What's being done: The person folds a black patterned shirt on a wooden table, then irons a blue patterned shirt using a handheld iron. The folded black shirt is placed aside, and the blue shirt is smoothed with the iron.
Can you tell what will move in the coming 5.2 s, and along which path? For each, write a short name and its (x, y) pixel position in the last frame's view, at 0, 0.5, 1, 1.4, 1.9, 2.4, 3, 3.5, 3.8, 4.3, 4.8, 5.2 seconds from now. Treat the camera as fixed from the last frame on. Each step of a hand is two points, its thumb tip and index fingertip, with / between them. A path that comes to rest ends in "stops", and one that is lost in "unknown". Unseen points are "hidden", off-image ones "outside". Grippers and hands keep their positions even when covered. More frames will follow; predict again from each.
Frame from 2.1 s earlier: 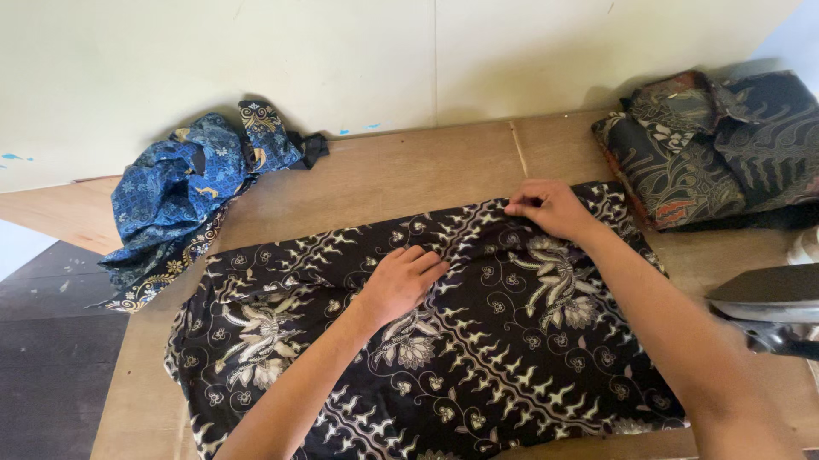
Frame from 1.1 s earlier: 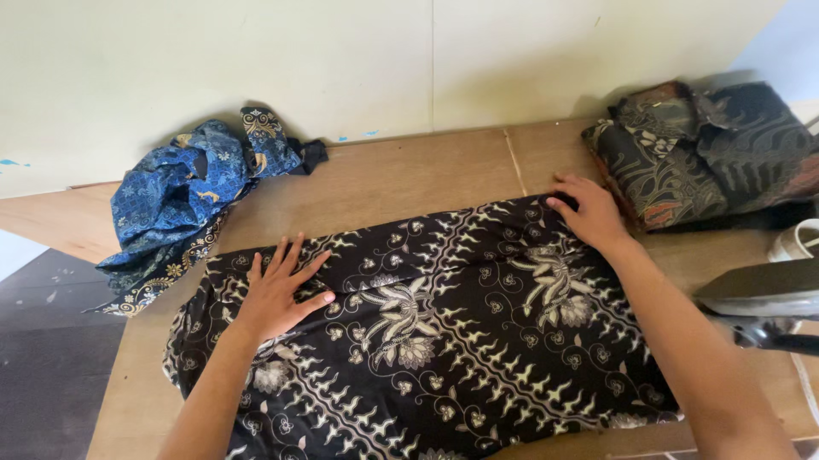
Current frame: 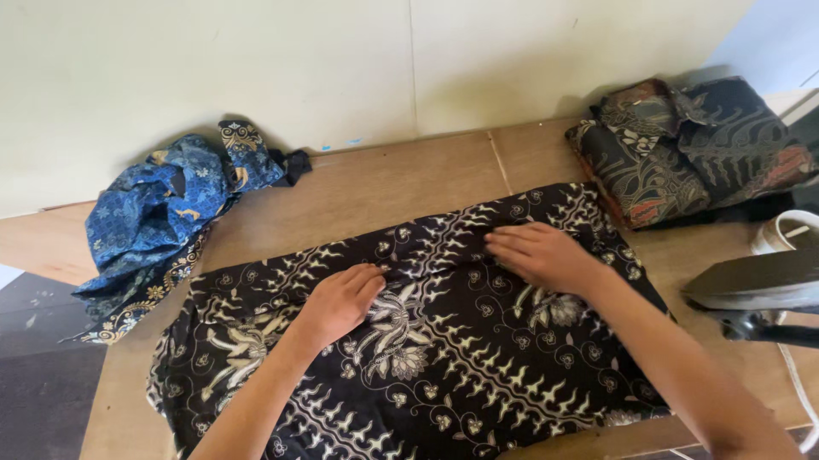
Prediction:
black shirt with white floral pattern: (416, 332) (414, 336) (407, 327) (416, 344) (415, 359) (420, 346) (415, 351) (427, 345) (427, 344) (430, 341) stops
left hand: (374, 293)/(381, 278) (376, 290)/(375, 281) (360, 287)/(351, 257) (289, 309)/(276, 275) (321, 379)/(307, 335) (220, 321)/(224, 286) (223, 328)/(222, 304) (330, 282)/(326, 246) (303, 284)/(295, 247) (322, 353)/(310, 301) (275, 451)/(257, 423) outside
right hand: (507, 265)/(492, 247) (583, 253)/(575, 221) (516, 249)/(511, 213) (520, 264)/(508, 243) (508, 338)/(493, 292) (486, 271)/(466, 246) (497, 267)/(487, 245) (345, 285)/(336, 243) (488, 240)/(493, 204) (548, 290)/(544, 241) (572, 444)/(552, 401) (617, 395)/(589, 375)

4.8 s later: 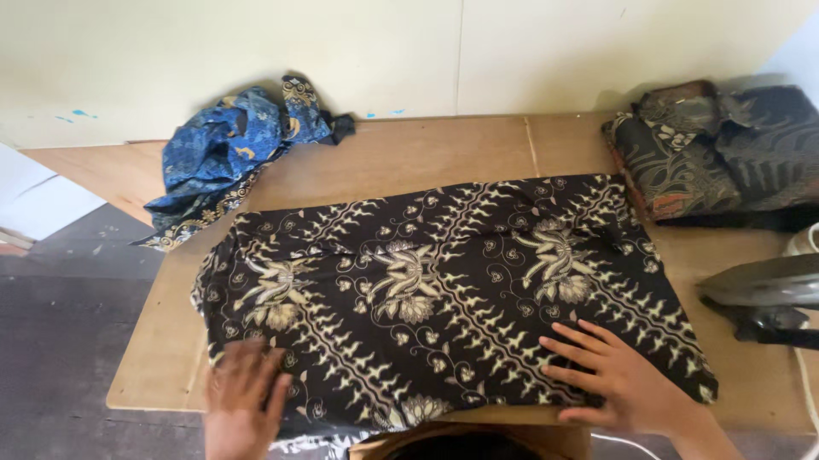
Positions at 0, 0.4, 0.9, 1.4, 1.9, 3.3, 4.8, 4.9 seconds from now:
black shirt with white floral pattern: (442, 300) (441, 302) (430, 269) (428, 261) (427, 260) (414, 266) (401, 266) (399, 260)
left hand: (287, 379)/(275, 351) (246, 401)/(209, 399) (219, 321)/(225, 287) (235, 268)/(243, 265) (249, 293)/(234, 255) (246, 280)/(217, 223) (296, 300)/(295, 288) (292, 300)/(287, 283)
right hand: (561, 410)/(547, 369) (614, 379)/(588, 355) (651, 257)/(663, 238) (623, 238)/(655, 212) (589, 255)/(593, 234) (331, 375)/(346, 280) (388, 36)/(408, 31) (391, 56)/(412, 47)

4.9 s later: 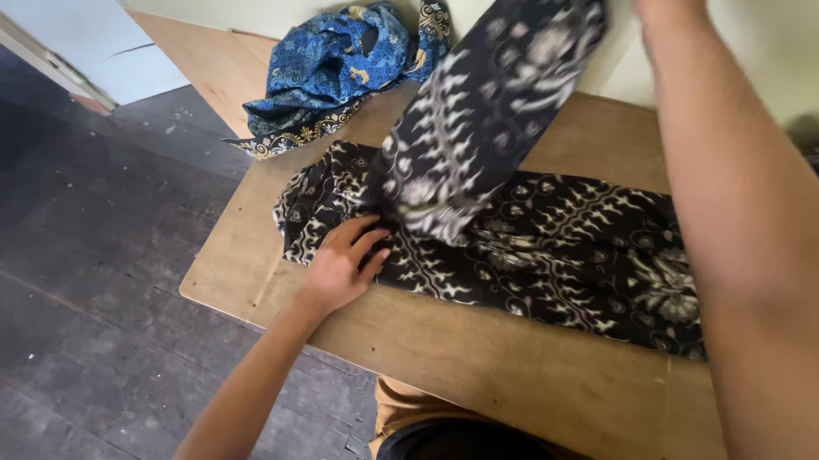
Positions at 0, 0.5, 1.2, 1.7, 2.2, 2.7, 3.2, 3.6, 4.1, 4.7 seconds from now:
black shirt with white floral pattern: (499, 243) (525, 246) (541, 251) (544, 246) (545, 256) (551, 260) (552, 266) (532, 263) (523, 265) (537, 265)
left hand: (383, 253)/(383, 234) (361, 234)/(342, 208) (324, 235)/(323, 236) (320, 243)/(311, 233) (475, 334)/(489, 288) (404, 302)/(423, 269) (386, 274)/(382, 252) (394, 279)/(392, 258) (395, 284)/(398, 251) (390, 274)/(392, 249)
right hand: (579, 8)/(604, 2) (593, 276)/(591, 248) (760, 313)/(765, 294) (765, 302)/outside (553, 328)/(546, 304) (597, 340)/(580, 292) (669, 277)/(685, 250) (522, 144)/(496, 105) (523, 103)/(521, 94) (740, 290)/(722, 278)

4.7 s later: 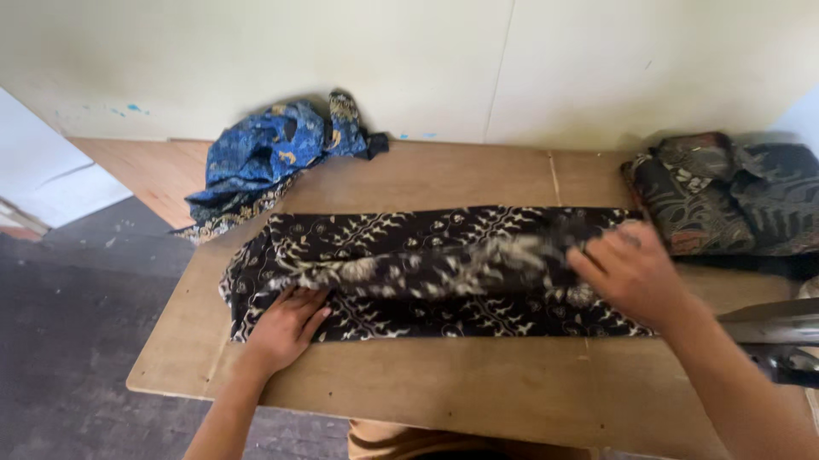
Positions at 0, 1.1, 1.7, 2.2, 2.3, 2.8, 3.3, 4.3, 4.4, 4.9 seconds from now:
black shirt with white floral pattern: (442, 275) (443, 271) (450, 272) (451, 262) (453, 253) (455, 278) (454, 281) (401, 283) (399, 276) (408, 276)
left hand: (324, 312)/(324, 290) (322, 295)/(308, 279) (381, 315)/(386, 273) (440, 319)/(446, 282) (476, 322)/(485, 291) (583, 230)/(590, 200) (612, 222)/(616, 205) (434, 201)/(438, 197) (459, 197)/(460, 188) (516, 206)/(503, 208)
right hand: (586, 258)/(571, 252) (598, 299)/(584, 272) (563, 301)/(563, 256) (626, 270)/(659, 229) (624, 271)/(660, 229) (625, 271)/(665, 247) (631, 289)/(673, 240) (499, 289)/(503, 248) (521, 292)/(530, 250) (500, 330)/(484, 305)

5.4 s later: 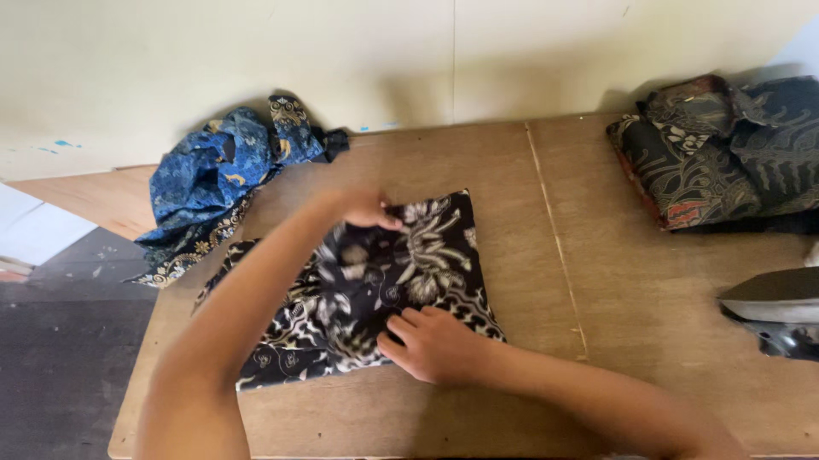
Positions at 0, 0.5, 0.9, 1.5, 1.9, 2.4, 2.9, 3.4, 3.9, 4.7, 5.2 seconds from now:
black shirt with white floral pattern: (365, 294) (351, 303) (359, 305) (379, 301) (462, 253) (382, 285) (392, 311) (405, 328) (406, 329) (470, 207) (474, 248)
left hand: (403, 228)/(392, 210) (471, 214)/(466, 193) (490, 228)/(499, 210) (468, 196)/(492, 198) (477, 107)/(489, 99) (289, 251)/(319, 234) (349, 269)/(363, 253) (421, 281)/(441, 245) (410, 241)/(435, 229) (413, 274)/(429, 252) (407, 247)/(386, 229)
right hand: (398, 356)/(384, 338) (421, 355)/(414, 311) (425, 360)/(422, 299) (479, 286)/(492, 234) (585, 198)/(619, 151) (393, 400)/(357, 383) (395, 352)/(393, 312) (428, 334)/(432, 273) (462, 317)/(471, 248) (560, 264)/(538, 245) (543, 246)/(565, 212)

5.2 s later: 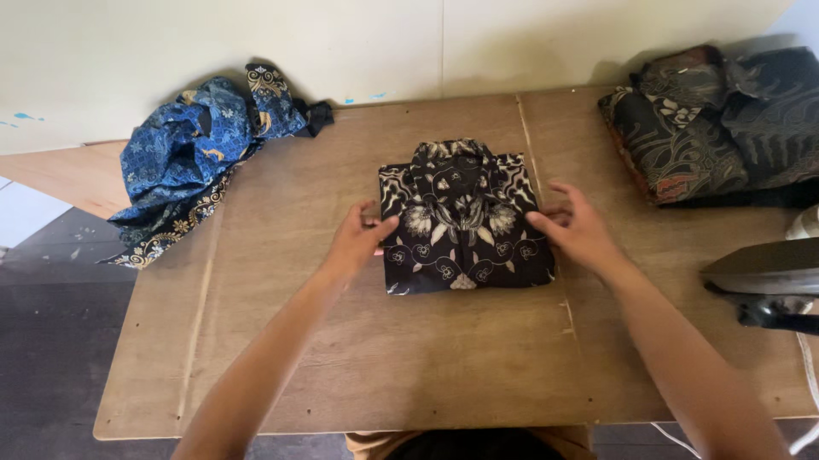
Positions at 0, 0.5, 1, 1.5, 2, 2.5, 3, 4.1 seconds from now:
black shirt with white floral pattern: (463, 220) (461, 218) (455, 213) (557, 121) (781, 80) (678, 132) (695, 147) (695, 147)
blue patterned shirt: (192, 153) (192, 153) (192, 153) (192, 153) (192, 153) (192, 153) (192, 153) (257, 174)
left hand: (397, 219)/(374, 202) (398, 180)/(395, 188) (381, 159)/(379, 169) (460, 71)/(470, 79) outside/(685, 8) (693, 142)/(675, 90) (530, 176)/(526, 160) (388, 218)/(390, 191)
right hand: (531, 219)/(552, 186) (517, 200)/(527, 187) (510, 178)/(525, 157) (690, 91)/(733, 31) outside (810, 133)/(811, 96) (735, 101)/(728, 39) (360, 135)/(350, 140)

